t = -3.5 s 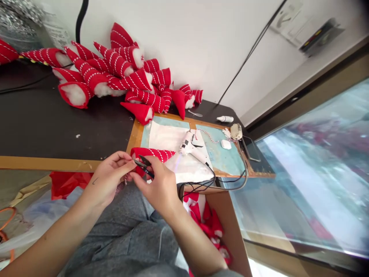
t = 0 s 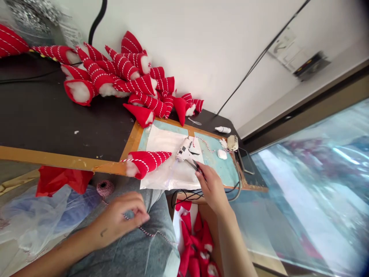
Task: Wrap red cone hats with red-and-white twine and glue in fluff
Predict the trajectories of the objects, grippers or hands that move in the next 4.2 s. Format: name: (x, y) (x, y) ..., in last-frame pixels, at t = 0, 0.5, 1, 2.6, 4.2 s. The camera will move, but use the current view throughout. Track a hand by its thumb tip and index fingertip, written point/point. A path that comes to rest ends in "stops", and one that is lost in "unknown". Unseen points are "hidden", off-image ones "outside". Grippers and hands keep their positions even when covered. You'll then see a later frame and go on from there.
twine-wrapped red cone hat: (145, 162) (145, 159) (142, 163) (136, 186) (142, 134)
thread snips: (195, 167) hidden hidden (163, 138) (163, 138)
red-and-white twine: (144, 230) (137, 223) stops
left hand: (147, 212)/(141, 223) (137, 171)/(133, 173) (123, 162)/(119, 167) (126, 165)/(127, 168) (136, 145)/(146, 151)
right hand: (196, 171)/(192, 163) (152, 137)/(147, 134) (120, 144)/(124, 147) (144, 158)/(150, 159) (194, 156)/(191, 142)

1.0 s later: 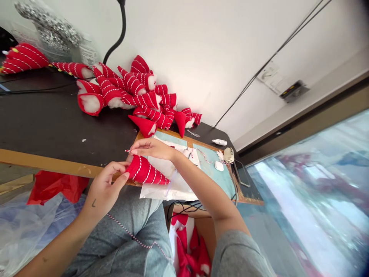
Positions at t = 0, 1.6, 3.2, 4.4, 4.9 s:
twine-wrapped red cone hat: (144, 172) (138, 194) (146, 145) (136, 155) (136, 155)
white hot glue gun: (188, 155) (188, 155) (186, 160) (161, 187) (167, 188)
left hand: (128, 171)/(124, 175) (133, 174)/(132, 176) (141, 155)/(149, 161) (127, 174)/(136, 174) (129, 173)/(137, 174)
right hand: (128, 153)/(130, 156) (148, 168)/(154, 168) (193, 167)/(190, 153) (153, 189)/(159, 200) (161, 193)/(164, 201)

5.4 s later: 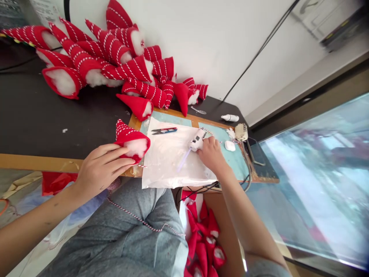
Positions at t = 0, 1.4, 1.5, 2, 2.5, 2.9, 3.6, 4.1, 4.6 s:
right hand: (201, 150)/(202, 144) (142, 154)/(141, 157) (141, 155)/(141, 159) (149, 162)/(142, 161) (145, 160)/(139, 159) (143, 159)/(137, 158) (144, 159)/(142, 150) (145, 155)/(142, 147) (150, 156)/(149, 154)

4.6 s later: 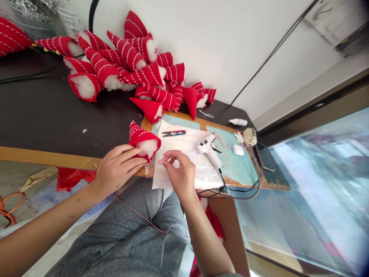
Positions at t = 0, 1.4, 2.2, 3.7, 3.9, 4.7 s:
twine-wrapped red cone hat: (143, 142) (143, 141) (135, 204) (150, 188) (153, 190) (155, 190)
white hot glue gun: (208, 148) (208, 148) (208, 148) (236, 176) (196, 219) (193, 209)
left hand: (141, 161)/(146, 161) (140, 160)/(145, 161) (136, 150)/(128, 145) (144, 156)/(135, 162) (150, 159)/(138, 164) (152, 158)/(142, 165)
right hand: (162, 157)/(161, 156) (157, 156)/(148, 154) (142, 180)/(169, 139) (218, 173)/(210, 170) (180, 222)/(179, 222) (179, 216)/(182, 221)

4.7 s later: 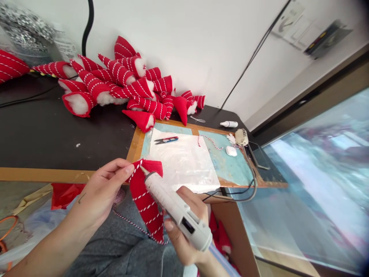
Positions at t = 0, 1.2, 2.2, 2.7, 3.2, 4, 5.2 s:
twine-wrapped red cone hat: (144, 197) (147, 191) (158, 157) (179, 146) (169, 145) (167, 146) (151, 132)
white hot glue gun: (178, 211) (188, 199) (198, 146) stops
left hand: (140, 165)/(132, 173) (136, 163)/(131, 170) (133, 150)/(138, 150) (134, 154)/(129, 150) (170, 141)/(168, 134) (165, 146)/(170, 142) (151, 119)/(161, 124)
right hand: (165, 219)/(171, 225) (178, 203)/(180, 207) (180, 180)/(180, 156) (185, 143)/(188, 125) (180, 138)/(176, 141) (167, 151)/(167, 141) (159, 147)/(155, 143)

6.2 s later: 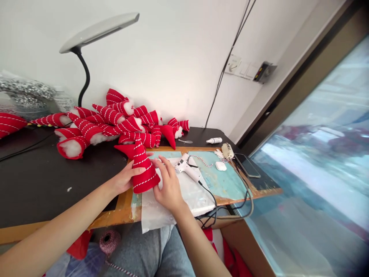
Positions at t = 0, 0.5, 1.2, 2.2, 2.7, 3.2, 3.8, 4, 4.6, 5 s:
twine-wrapped red cone hat: (143, 170) (147, 168) (157, 175) (156, 174) (172, 129) (163, 110) stops
plain red cone hat: (169, 135) (169, 135) (169, 135) (169, 135) (169, 135) (166, 140) (161, 147) (145, 169) (144, 182) (144, 192)
left hand: (146, 167)/(152, 155) (156, 173)/(152, 156) (157, 176)/(154, 161) (144, 167)/(143, 161) (121, 151)/(114, 152) (121, 150)/(115, 151) (155, 154)/(153, 136) (157, 152)/(156, 149) (149, 155)/(149, 153) (153, 161)/(153, 160)
right hand: (157, 182)/(152, 160) (161, 172)/(162, 157) (159, 165)/(161, 161) (156, 174)/(161, 164) (177, 117)/(173, 125) unknown

